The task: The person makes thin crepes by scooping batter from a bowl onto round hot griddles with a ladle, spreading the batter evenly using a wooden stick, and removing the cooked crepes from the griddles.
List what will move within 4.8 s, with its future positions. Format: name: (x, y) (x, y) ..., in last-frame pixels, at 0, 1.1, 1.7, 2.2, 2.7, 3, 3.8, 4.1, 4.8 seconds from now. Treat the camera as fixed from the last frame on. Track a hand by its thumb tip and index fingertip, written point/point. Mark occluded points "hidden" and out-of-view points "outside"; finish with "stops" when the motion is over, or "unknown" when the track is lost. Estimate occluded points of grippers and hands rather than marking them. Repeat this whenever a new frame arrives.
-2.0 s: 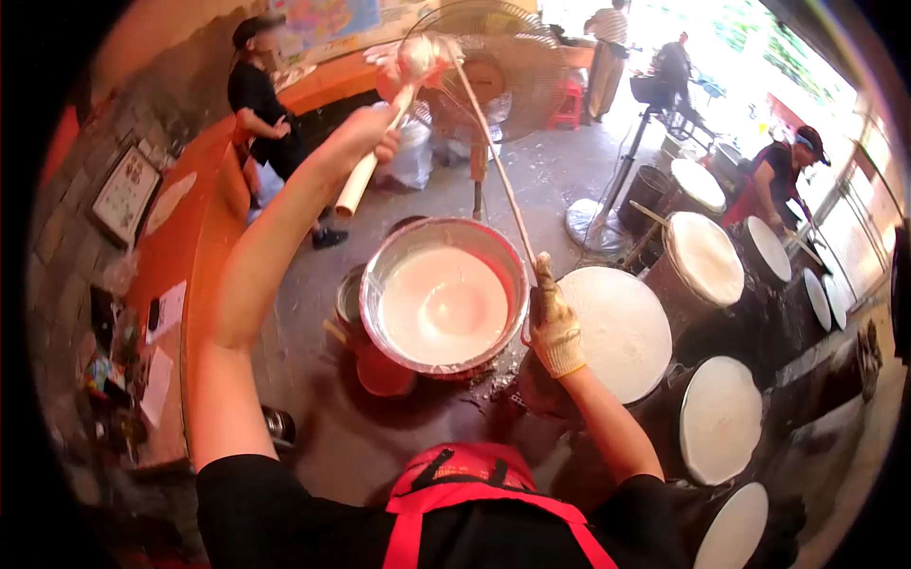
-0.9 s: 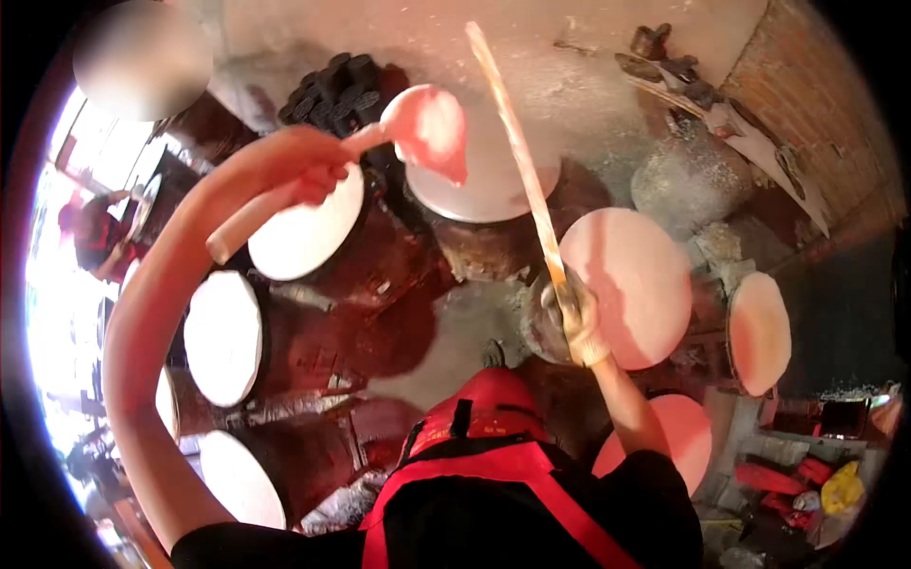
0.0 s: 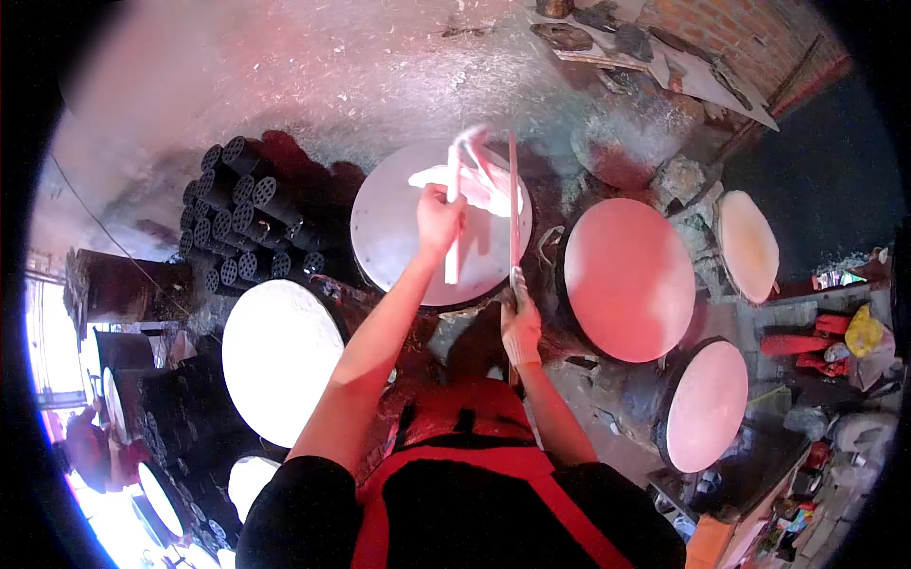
metal ladle with white handle: (454, 199) (322, 346) (346, 358) (367, 370) (397, 408) (405, 407) (355, 460) (351, 496) (382, 482)
long flat wooden spreading stick: (514, 253) (490, 250) (504, 247) (459, 222) (460, 201) (467, 228) (410, 302) (369, 293) (409, 333)
left hand: (464, 194)/(453, 194) (348, 361)/(348, 370) (371, 367)/(368, 361) (399, 370)/(394, 370) (427, 400)/(426, 404) (440, 400)/(433, 398) (383, 470)/(379, 463) (378, 501)/(375, 495) (409, 489)/(406, 481)
right hand: (510, 291)/(519, 269) (484, 268)/(490, 253) (497, 251)/(498, 242) (523, 255)/(510, 242) (523, 210)/(504, 200) (534, 240)/(517, 233) (420, 341)/(415, 327) (366, 310)/(366, 303) (416, 354)/(415, 342)

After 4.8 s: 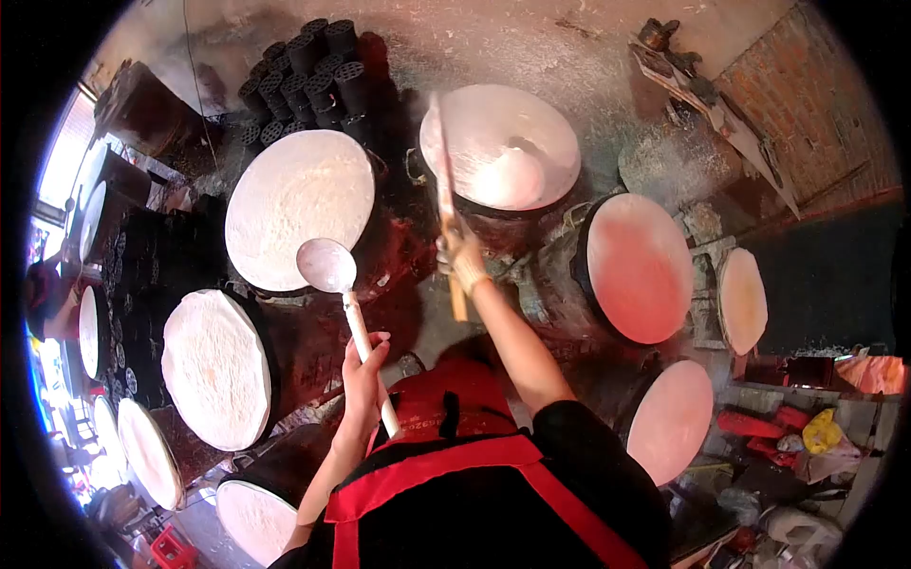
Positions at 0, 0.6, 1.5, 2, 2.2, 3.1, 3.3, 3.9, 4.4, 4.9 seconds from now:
metal ladle with white handle: (357, 327) (441, 292) (466, 264) (459, 236) (463, 201) (372, 324) (331, 399) (314, 546) outside outside
long flat wooden spreading stick: (447, 206) (552, 205) (562, 205) (545, 207) (569, 218) (508, 218) (436, 226) (256, 468) (132, 464) (92, 406)
thin round crepe: (216, 368) (216, 368) (216, 368) (216, 368) (216, 368) (216, 368) (216, 368) (216, 368) (166, 393) (130, 462)
left hand: (383, 347)/(382, 338) (470, 310)/(467, 308) (482, 281)/(479, 284) (469, 236)/(466, 248) (476, 206)/(472, 211) (387, 321)/(383, 329) (344, 399)/(342, 406) (313, 538)/(319, 540) (293, 568)/(292, 559) outside
right hand: (445, 226)/(447, 219) (565, 232)/(560, 226) (561, 220)/(565, 208) (560, 248)/(556, 230) (561, 250)/(562, 236) (544, 260)/(539, 243) (473, 278)/(460, 252) (269, 426)/(255, 419) (136, 460)/(135, 456) (100, 423)/(102, 421)

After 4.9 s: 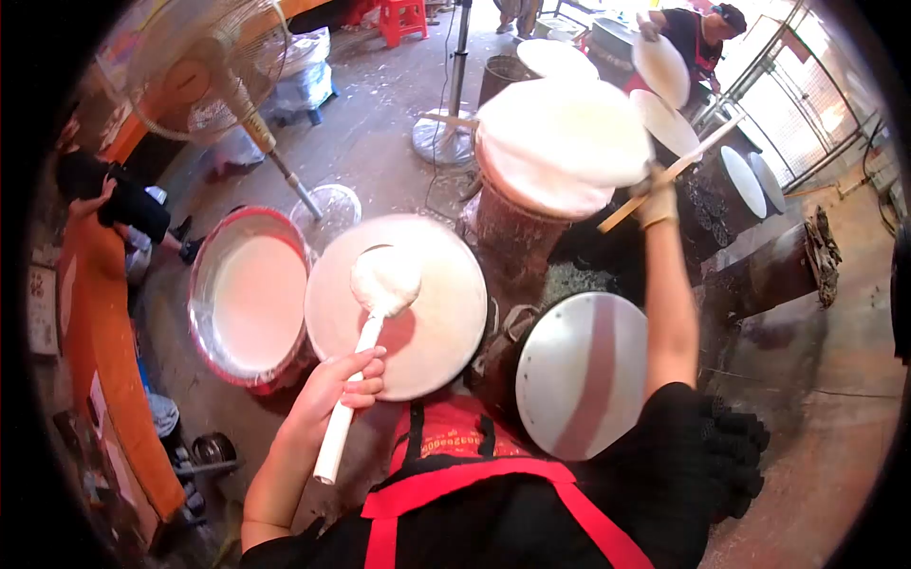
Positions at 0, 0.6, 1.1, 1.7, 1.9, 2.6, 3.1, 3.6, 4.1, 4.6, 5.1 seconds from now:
metal ladle with white handle: (362, 349) (375, 260) (618, 422) (642, 412) (668, 396) (465, 459) (425, 453) (446, 482) (450, 503) (451, 518) (432, 459)
long flat wooden spreading stick: (672, 174) (608, 197) (652, 397) (630, 460) (632, 439) (607, 401) (598, 411) (623, 404) (625, 399) (597, 427) (562, 474)
thin round crepe: (565, 132) (551, 155) stops
left hand: (370, 353)/(382, 354) (383, 266)/(391, 271) (623, 435)/(623, 415) (644, 417)/(638, 409) (670, 407)/(666, 399) (480, 476)/(473, 478) (444, 463)/(436, 469) (463, 489)/(461, 485) (469, 506)/(468, 496) (471, 521)/(468, 510) (442, 480)/(444, 468)
right hand: (648, 163)/(647, 166) (575, 211)/(575, 216) (659, 482)/(673, 464) (607, 483)/(623, 471) (624, 456)/(628, 442) (601, 416)/(599, 406) (592, 425)/(589, 416) (619, 426)/(620, 413) (630, 424)/(627, 409) (617, 456)/(614, 440) (560, 519)/(563, 502)

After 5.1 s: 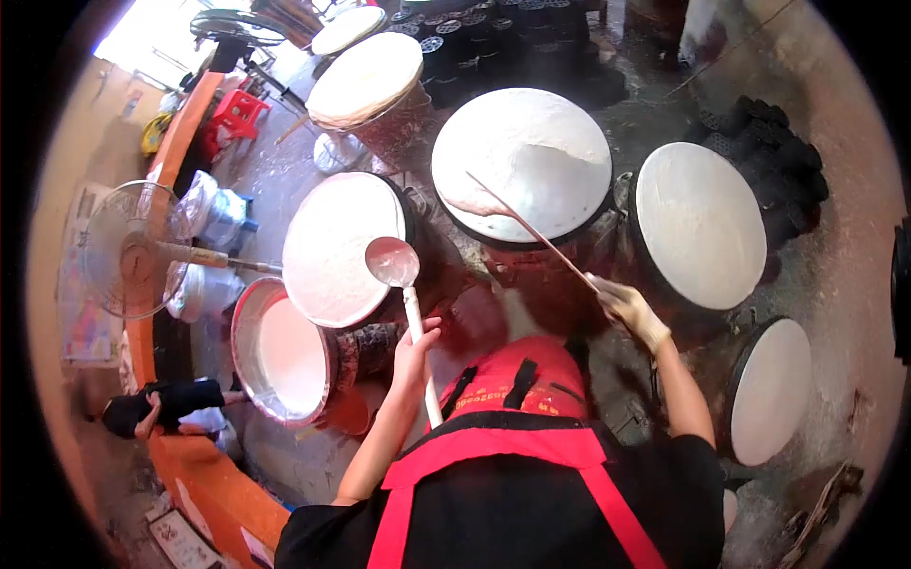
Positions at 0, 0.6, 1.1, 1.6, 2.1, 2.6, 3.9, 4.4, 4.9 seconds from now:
metal ladle with white handle: (414, 320) (353, 405) (381, 387) (435, 360) (467, 344) (440, 330) (498, 235) (440, 279) (384, 419)
long flat wooden spreading stick: (554, 249) (446, 211) (485, 240) (537, 244) (547, 236) (587, 219) (551, 253) (545, 249) (432, 255)
left hand: (438, 334)/(438, 324) (371, 415)/(369, 401) (402, 407)/(400, 391) (457, 381)/(457, 367) (489, 354)/(484, 341) (462, 338)/(463, 334) (504, 240)/(503, 235) (455, 270)/(452, 275) (387, 411)/(390, 414)
right hand: (598, 296)/(590, 278) (440, 227)/(443, 222) (488, 242)/(480, 242) (540, 257)/(534, 249) (585, 261)/(576, 243) (578, 224)/(584, 207) (558, 291)/(562, 269) (572, 284)/(571, 264) (491, 314)/(480, 281)

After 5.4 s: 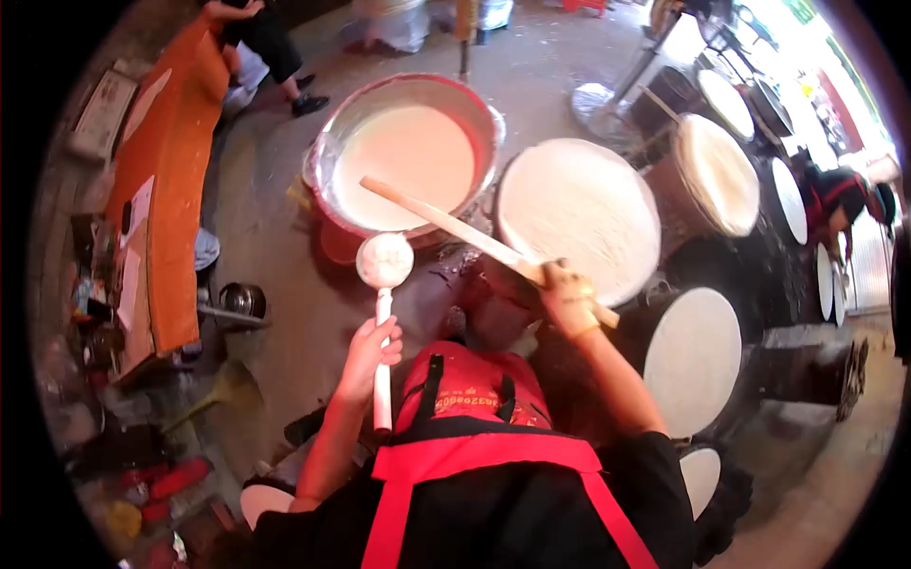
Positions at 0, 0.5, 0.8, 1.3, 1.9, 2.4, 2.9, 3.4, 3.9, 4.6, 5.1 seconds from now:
metal ladle with white handle: (383, 320) (432, 238) (522, 229) (640, 239) (643, 229) (536, 170) (399, 247) (409, 290) (426, 324) (422, 387) (409, 323)
long flat wooden spreading stick: (487, 245) (858, 196) (810, 237) (773, 261) (642, 329) (606, 316) (617, 311) (643, 303) (646, 283) (607, 277) (579, 301)
thin round crepe: (578, 220) (769, 149) (751, 173) (731, 185) stops
left hand: (393, 319)/(391, 323) (444, 231)/(441, 233) (526, 227)/(529, 230) (652, 254)/(639, 245) (628, 235)/(630, 226) (543, 183)/(539, 188) (415, 248)/(406, 254) (427, 285)/(423, 294) (441, 316)/(442, 323) (436, 378)/(437, 380) (426, 320)/(427, 322)
right hand: (548, 280)/(553, 268) (838, 181)/(836, 185) (792, 225)/(785, 230) (759, 250)/(756, 251) (594, 367)/(617, 358) (589, 323)/(597, 318) (601, 323)/(613, 315) (628, 321)/(633, 310) (648, 303)/(645, 290) (640, 316)/(632, 297) (588, 360)/(594, 339)

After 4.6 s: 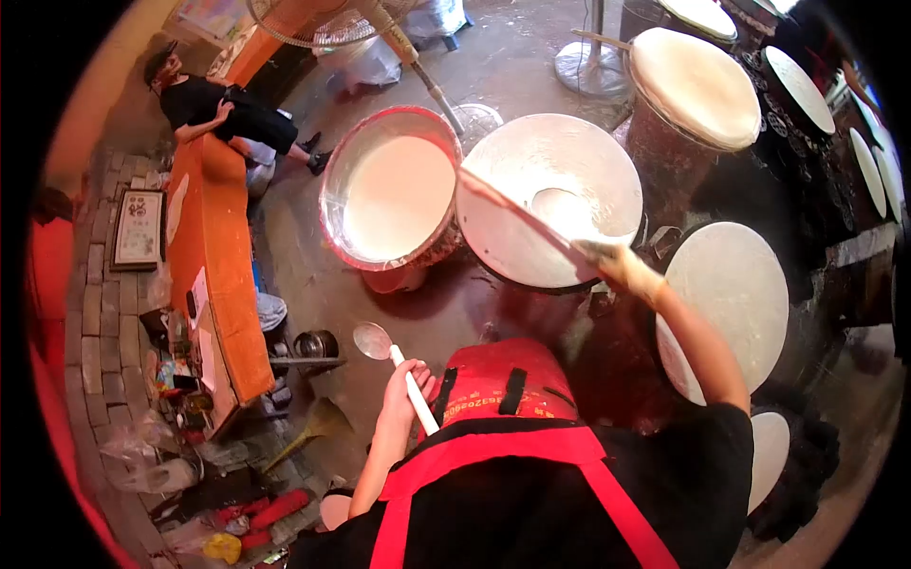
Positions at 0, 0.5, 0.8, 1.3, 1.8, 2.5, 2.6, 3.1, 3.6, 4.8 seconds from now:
metal ladle with white handle: (404, 370) (386, 321) (350, 317) (308, 343) (327, 330) (371, 333) (380, 333) (401, 340) (384, 316) (395, 300)
long flat wooden spreading stick: (544, 232) (521, 264) (518, 293) (454, 213) (444, 263) (523, 297) (556, 303) (611, 276) (533, 265) (505, 291)
left hand: (413, 361)/(418, 363) (397, 316)/(401, 317) (359, 313)/(363, 314) (315, 337)/(319, 336) (334, 329)/(338, 329) (381, 332)/(386, 334) (391, 333)/(396, 333) (413, 339)/(420, 337) (392, 319)/(394, 320) (405, 304)/(401, 306)
right hand: (594, 261)/(583, 244) (547, 319)/(552, 297) (477, 343)/(498, 322) (437, 226)/(450, 217) (448, 260)/(453, 254) (522, 328)/(522, 320) (549, 327)/(540, 328) (612, 299)/(605, 297) (534, 288)/(545, 271) (506, 353)/(517, 334)

